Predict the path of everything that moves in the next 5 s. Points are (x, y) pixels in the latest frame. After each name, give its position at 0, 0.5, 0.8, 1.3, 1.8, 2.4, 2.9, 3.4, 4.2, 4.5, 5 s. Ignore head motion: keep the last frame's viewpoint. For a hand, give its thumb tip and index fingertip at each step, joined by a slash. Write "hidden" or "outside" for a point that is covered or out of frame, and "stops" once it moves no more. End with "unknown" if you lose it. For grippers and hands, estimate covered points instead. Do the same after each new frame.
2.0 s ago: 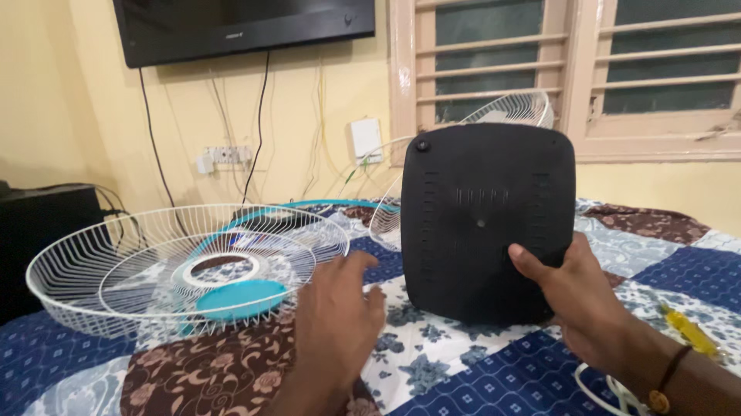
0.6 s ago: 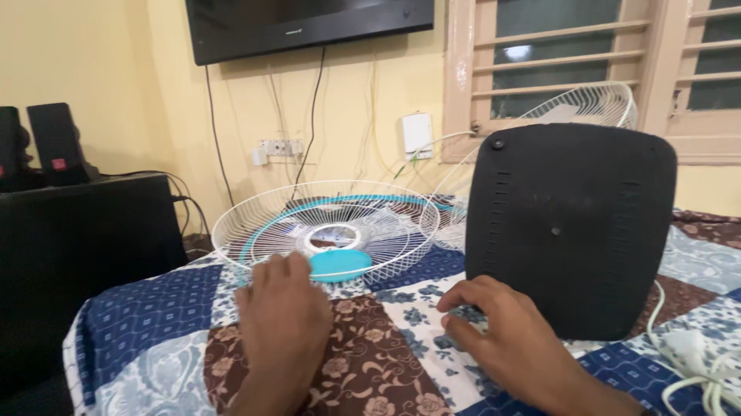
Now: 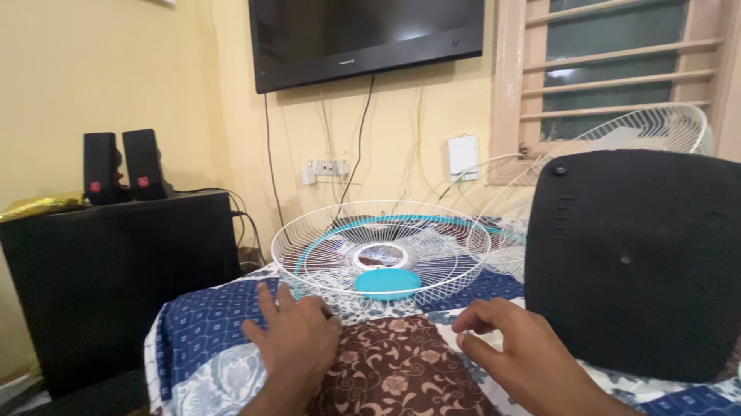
small black rubber foot: hidden hidden (371, 315) (472, 243) (620, 209) (640, 235) (604, 209) (569, 184) (648, 216) (653, 226) hidden
small metal screw: hidden hidden hidden hidden (631, 209) hidden hidden hidden hidden hidden (687, 193)
left hand: (338, 321)/(324, 315) (360, 321)/(357, 310) (360, 316)/(366, 305) (482, 247)/(469, 235) (626, 205)/(600, 193) (644, 232)/(618, 222) (605, 230)/(584, 224) (564, 188)/(557, 180) (639, 227)/(632, 206) (642, 236)/(639, 222) (658, 194)/(637, 171)
right hand: (456, 338)/(462, 329) (443, 331)/(449, 326) (487, 331)/(493, 332) (573, 291)/(566, 284) (686, 242)/(678, 243) (662, 238)/(643, 245) (731, 246)/(716, 259) outside (672, 218)/(652, 228) (676, 227)/(659, 240) (706, 201)/(693, 203)

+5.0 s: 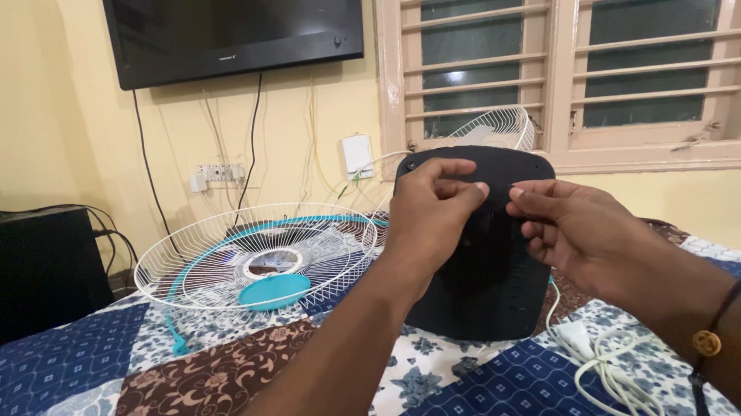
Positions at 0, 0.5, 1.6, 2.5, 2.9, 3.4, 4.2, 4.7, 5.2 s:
small black rubber foot: hidden hidden hidden (495, 212) (442, 210) (414, 139) (464, 168) (472, 182) (473, 179)
small metal screw: (512, 186) hidden (516, 191) hidden hidden hidden hidden (514, 151) (503, 152)
left hand: (483, 189)/(471, 169) (505, 183)/(503, 171) (486, 204)/(483, 179) (496, 219)/(497, 204) (450, 215)/(439, 200) (416, 155)/(411, 135) (456, 188)/(450, 168) (471, 197)/(471, 175) (472, 195)/(471, 171)
right hand: (524, 192)/(517, 194) (527, 181)/(518, 185) (529, 201)/(519, 200) (513, 215)/(503, 227) (533, 234)/(536, 239) (564, 229)/(559, 234) (562, 181)/(554, 193) (523, 157)/(521, 158) (510, 159)/(513, 150)

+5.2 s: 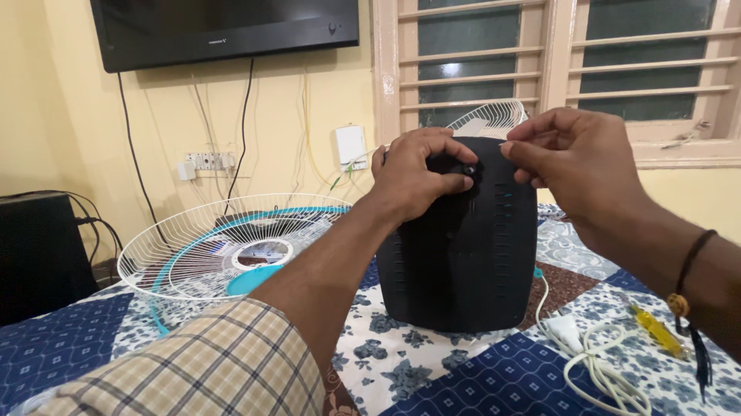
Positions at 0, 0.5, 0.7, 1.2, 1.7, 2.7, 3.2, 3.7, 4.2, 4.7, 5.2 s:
small black rubber foot: (470, 171) (470, 174) (469, 173) (469, 175) (472, 173) (473, 179) (474, 174) (478, 171) (484, 164) (486, 154) (490, 142)
small metal screw: (501, 143) (473, 170) (474, 172) (473, 173) (477, 172) hidden hidden hidden hidden hidden hidden
left hand: (468, 187)/(468, 163) (473, 191)/(469, 169) (473, 189)/(469, 167) (474, 193)/(468, 170) (477, 192)/(471, 168) (478, 196)/(473, 173) (478, 192)/(470, 168) (482, 187)/(472, 165) (489, 174)/(476, 158) (469, 154)/(463, 152) (481, 147)/(479, 150)
right hand: (508, 150)/(511, 142) (484, 170)/(483, 166) (486, 172)/(483, 166) (486, 177)/(482, 166) (487, 175)/(482, 168) (478, 174)/(488, 179) (547, 150)/(557, 132) (497, 208)/(491, 177) (518, 180)/(518, 157) (530, 183)/(527, 159) (539, 161)/(536, 145)

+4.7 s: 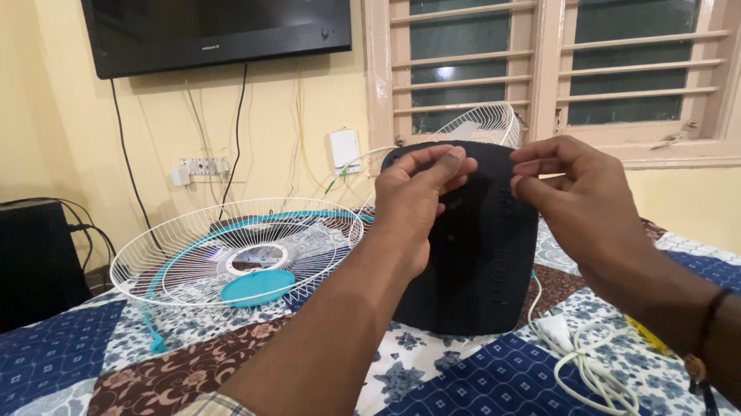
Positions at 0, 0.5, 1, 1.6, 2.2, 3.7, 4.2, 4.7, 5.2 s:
small black rubber foot: (477, 158) (479, 146) (501, 155) (526, 165) (528, 165) (549, 172) (525, 163) (521, 164) (518, 165)
left hand: (460, 158)/(454, 156) (471, 152)/(470, 154) (487, 156)/(473, 161) (509, 166)/(519, 164) (525, 171)/(518, 171) (510, 196)/(497, 153) (509, 196)/(493, 150) (512, 198)/(496, 152) (510, 196)/(496, 158)
right hand: (520, 186)/(516, 163) (527, 165)/(524, 149) (500, 159)/(494, 153) (534, 159)/(518, 181) (542, 178)/(537, 165) (554, 174)/(549, 180) (528, 171)/(535, 168) (523, 169)/(531, 173) (522, 167)/(539, 161)

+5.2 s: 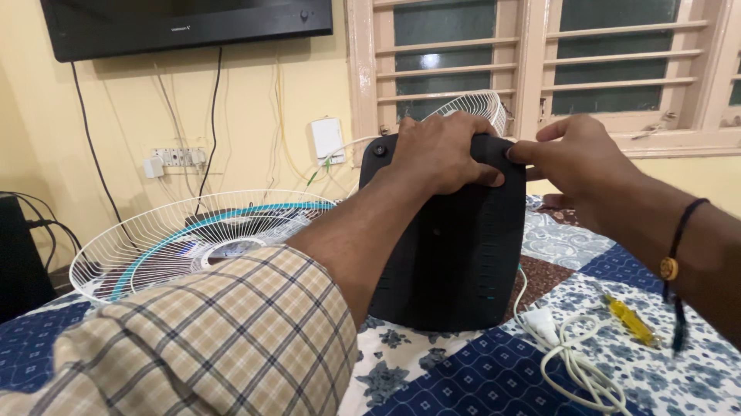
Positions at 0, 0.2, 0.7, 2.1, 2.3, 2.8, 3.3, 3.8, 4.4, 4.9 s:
yellow screwdriver: (628, 318) (628, 318) (628, 318) (627, 237) (609, 182) (560, 173) (542, 171) (551, 176) (552, 181) (560, 166)
left hand: (501, 186)/(488, 147) (505, 153)/(491, 138) (505, 150)/(487, 136) (495, 154)/(484, 138) (496, 152)/(484, 135) stops
right hand: (514, 156)/(531, 150) (511, 149)/(524, 151) (545, 192)/(548, 189) (624, 247)/(621, 260) (599, 206)/(599, 194) (553, 182)/(551, 161) (530, 180)/(528, 162) (534, 184)/(532, 158) (543, 195)/(535, 167) (545, 172)/(535, 157)

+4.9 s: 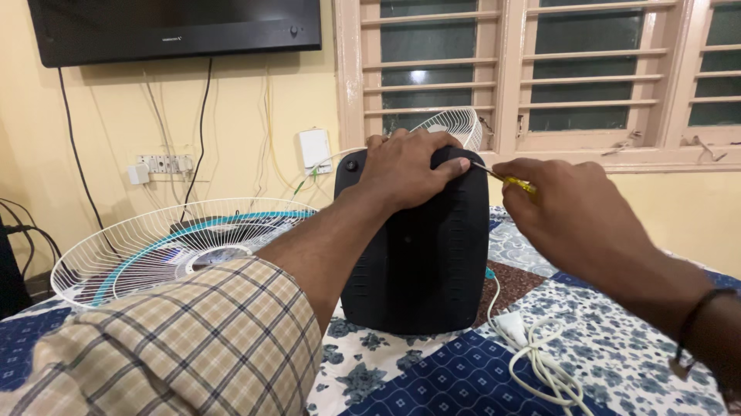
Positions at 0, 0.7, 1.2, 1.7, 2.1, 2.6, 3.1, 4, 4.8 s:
yellow screwdriver: (515, 183) (495, 177) (532, 196) (528, 174) (529, 175) (523, 174) (491, 178) (538, 196) (534, 175)
left hand: (468, 167)/(456, 147) (460, 177)/(451, 164) (469, 176)/(446, 154) (463, 199)/(441, 156) (458, 205)/(438, 136) (459, 201)/(438, 138) (462, 198)/(441, 141) (458, 205)/(456, 138) (467, 207)/(454, 163)
right hand: (507, 187)/(499, 172) (500, 174)/(490, 181) (532, 179)/(517, 204) (523, 185)/(517, 167) (512, 182)/(514, 165) (502, 176)/(509, 166) (502, 182)/(484, 195) (528, 204)/(529, 189) (524, 184)/(520, 168)

